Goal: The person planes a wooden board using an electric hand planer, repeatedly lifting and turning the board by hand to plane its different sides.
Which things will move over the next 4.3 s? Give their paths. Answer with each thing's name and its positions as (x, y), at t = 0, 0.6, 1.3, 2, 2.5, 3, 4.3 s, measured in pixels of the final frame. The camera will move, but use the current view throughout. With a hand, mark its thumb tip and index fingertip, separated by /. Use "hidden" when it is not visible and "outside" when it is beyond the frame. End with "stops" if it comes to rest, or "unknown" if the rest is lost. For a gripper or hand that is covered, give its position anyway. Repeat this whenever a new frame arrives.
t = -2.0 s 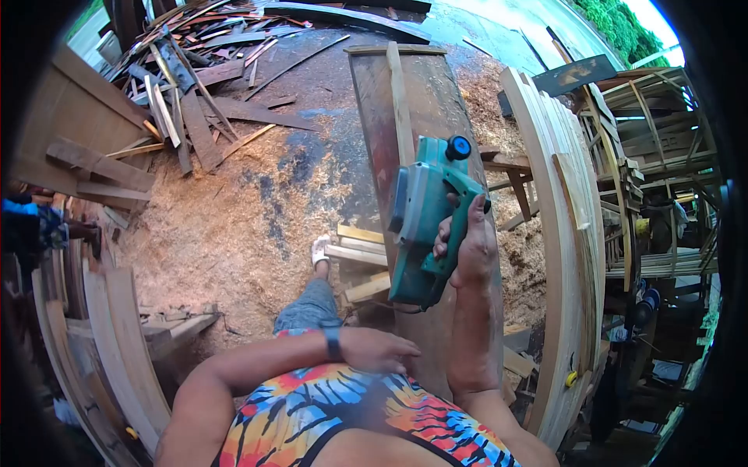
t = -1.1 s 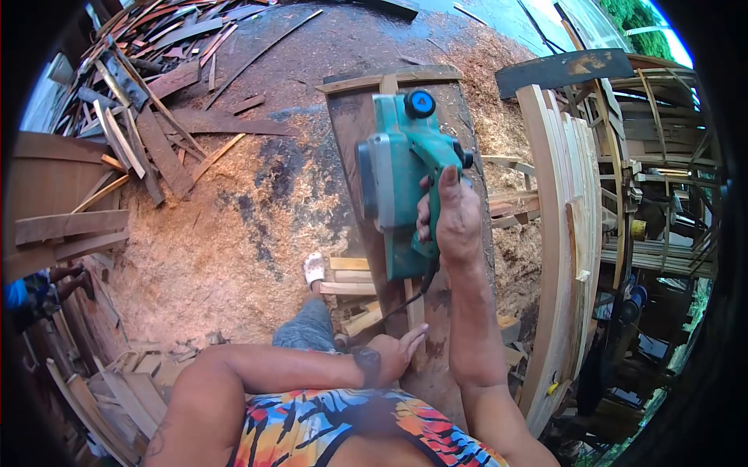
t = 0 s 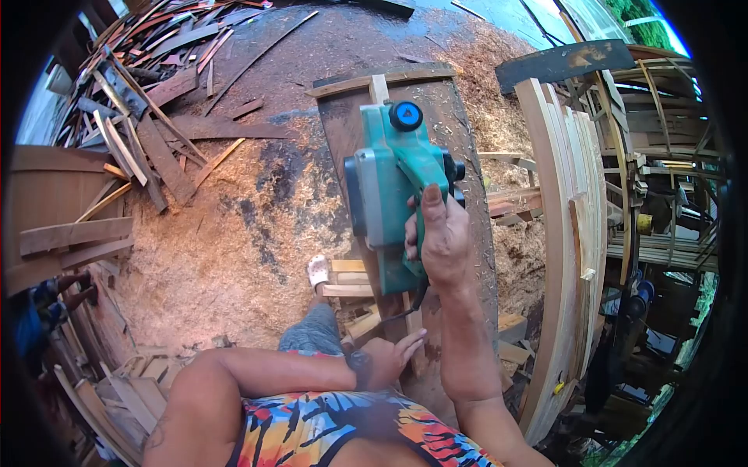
teal electric hand planer: (401, 193) (384, 97) (476, 403) (470, 420) (469, 423) stops
narrow pale wooden board: (411, 306) (408, 244) (420, 333) (434, 387) (476, 364) (483, 345) (470, 325)
left hand: (390, 362)/(418, 336) (389, 360)/(419, 336) (423, 360)/(396, 358) (449, 419)/(421, 388) (511, 455)/(501, 433) (520, 456)/(511, 435) (511, 462)/(505, 450)
right hand: (433, 183)/(414, 209) (395, 28)/(390, 59) (505, 416)/(489, 399) (491, 424)/(478, 414) (492, 425)/(478, 416) (492, 425)/(479, 414) (492, 427)/(477, 421)

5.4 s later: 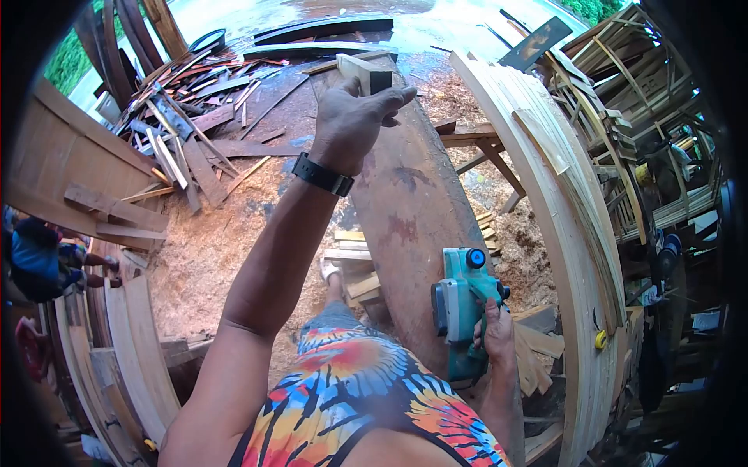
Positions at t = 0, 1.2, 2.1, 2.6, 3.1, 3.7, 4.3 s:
teal electric hand planer: (467, 308) (444, 271) (347, 115) (331, 67) (367, 120) (468, 320) (468, 329)
narrow pale wooden board: (362, 72) (361, 151) (338, 98) (338, 98) (338, 98) (355, 137) (353, 90)
left hand: (404, 90)/(398, 84) (388, 250)/(364, 212) (331, 266)/(340, 267) (328, 192)/(339, 193) (332, 235)/(327, 243) (393, 230)/(376, 235) (382, 135)/(371, 109)
right hand: (493, 297)/(479, 306) (488, 263)/(461, 267) (358, 110)/(356, 135) (336, 40)/(338, 62) (400, 90)/(384, 112) (504, 311)/(482, 323) (500, 318)/(483, 328)

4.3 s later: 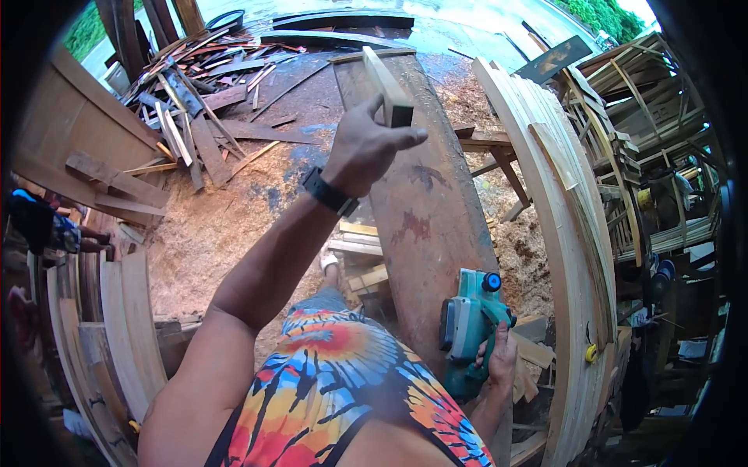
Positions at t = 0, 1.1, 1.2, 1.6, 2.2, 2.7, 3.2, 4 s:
teal electric hand planer: (475, 329) (474, 330) (475, 329) (475, 330) (479, 328) (477, 327) (466, 323) (407, 263)
narrow pale wooden board: (387, 84) (397, 67) (397, 66) (394, 67) (398, 90) (384, 131) (383, 134) (389, 177)
left hand: (425, 132)/(413, 105) (446, 95)/(422, 75) (442, 94)/(431, 80) (433, 96)/(424, 79) (429, 162)/(403, 102) (399, 249)/(387, 203) (392, 207)/(396, 182) (381, 131)/(375, 106)
right hand: (507, 321)/(487, 330) (507, 321)/(488, 329) (507, 321)/(488, 329) (508, 322)/(487, 331) (503, 322)/(486, 333) (500, 324)/(484, 336) (496, 328)/(474, 332) (424, 283)/(413, 295)

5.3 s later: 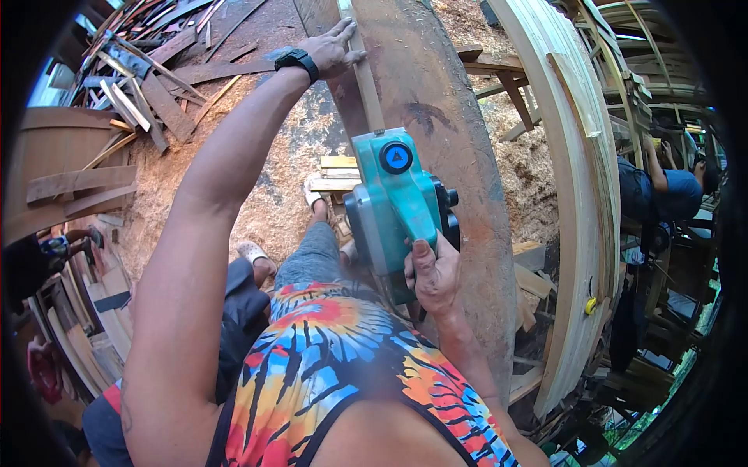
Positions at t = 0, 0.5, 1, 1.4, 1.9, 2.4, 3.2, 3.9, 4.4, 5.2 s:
teal electric hand planer: (400, 210) (393, 185) (379, 145) (368, 109) (361, 67) (351, 29) outside outside (459, 199) (489, 294)
narrow pale wooden board: (368, 93) (365, 81) (357, 50) (357, 50) outside (374, 120) (354, 52) (388, 111) (411, 77) (394, 143)
left hand: (361, 51)/(350, 21) (362, 53)/(351, 23) (329, 49)/(319, 33) (350, 204)/(348, 202) (402, 193)/(379, 212) (402, 196)/(378, 216) (403, 197)/(372, 215) (386, 204)/(370, 209) (357, 179)/(349, 191) (376, 211)/(351, 210)
right hand: (420, 240)/(407, 242) (408, 194)/(400, 206) (393, 125)/(389, 153) (376, 58)/(377, 96) (363, 6)/(366, 44) outside outside outside (476, 233)/(492, 212) (504, 319)/(506, 312)

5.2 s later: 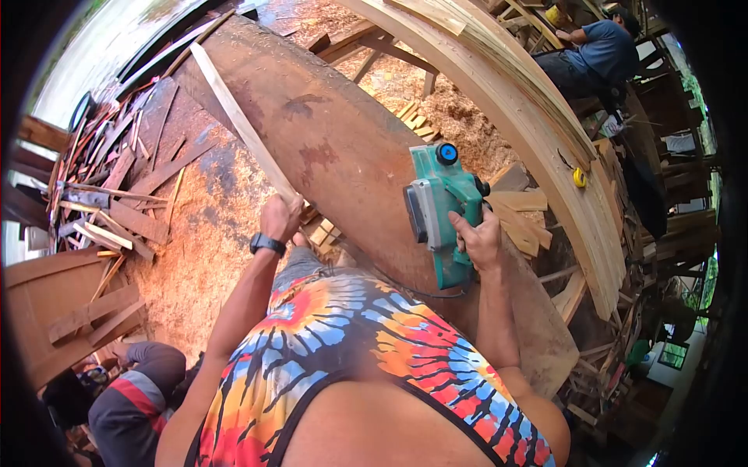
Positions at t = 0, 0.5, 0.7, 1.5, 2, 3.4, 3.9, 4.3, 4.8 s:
teal electric hand planer: (444, 210) (437, 195) stops
narrow pale wooden board: (245, 126) (205, 156) (209, 151) (534, 142) (584, 268) (566, 290) (571, 275) stops
left hand: (300, 195)/(285, 206) (286, 216)/(275, 214) (286, 212)/(271, 206) (416, 234)/(411, 174) (488, 307)/(513, 268) (442, 220)/(443, 203) (362, 244)/(355, 238) (324, 256)/(314, 252) (327, 247)/(331, 227)
right hand: (451, 213)/(455, 208) (439, 202)/(443, 194) (438, 202)/(443, 193) (475, 221)/(497, 204) (515, 278)/(521, 266) (531, 274)/(552, 278) (498, 219)/(511, 212) (460, 162)/(462, 153) (472, 148)/(472, 153)

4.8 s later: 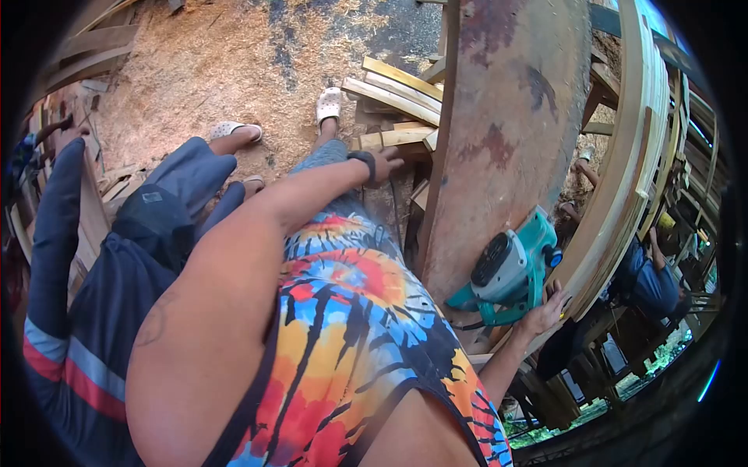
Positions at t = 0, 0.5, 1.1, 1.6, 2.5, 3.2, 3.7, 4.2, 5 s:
narrow pale wooden board: (432, 140) (432, 140) (432, 140) (458, 114) (364, 122) (457, 209) (587, 88) (668, 95) (698, 122)
left hand: (381, 179)/(400, 163) (355, 189)/(356, 187) (416, 162)/(408, 163) (444, 141)/(435, 140) (314, 198)/(319, 156) (377, 295)/(381, 219) (524, 117)/(529, 117) (614, 100)/(617, 113) (652, 89)/(662, 133)

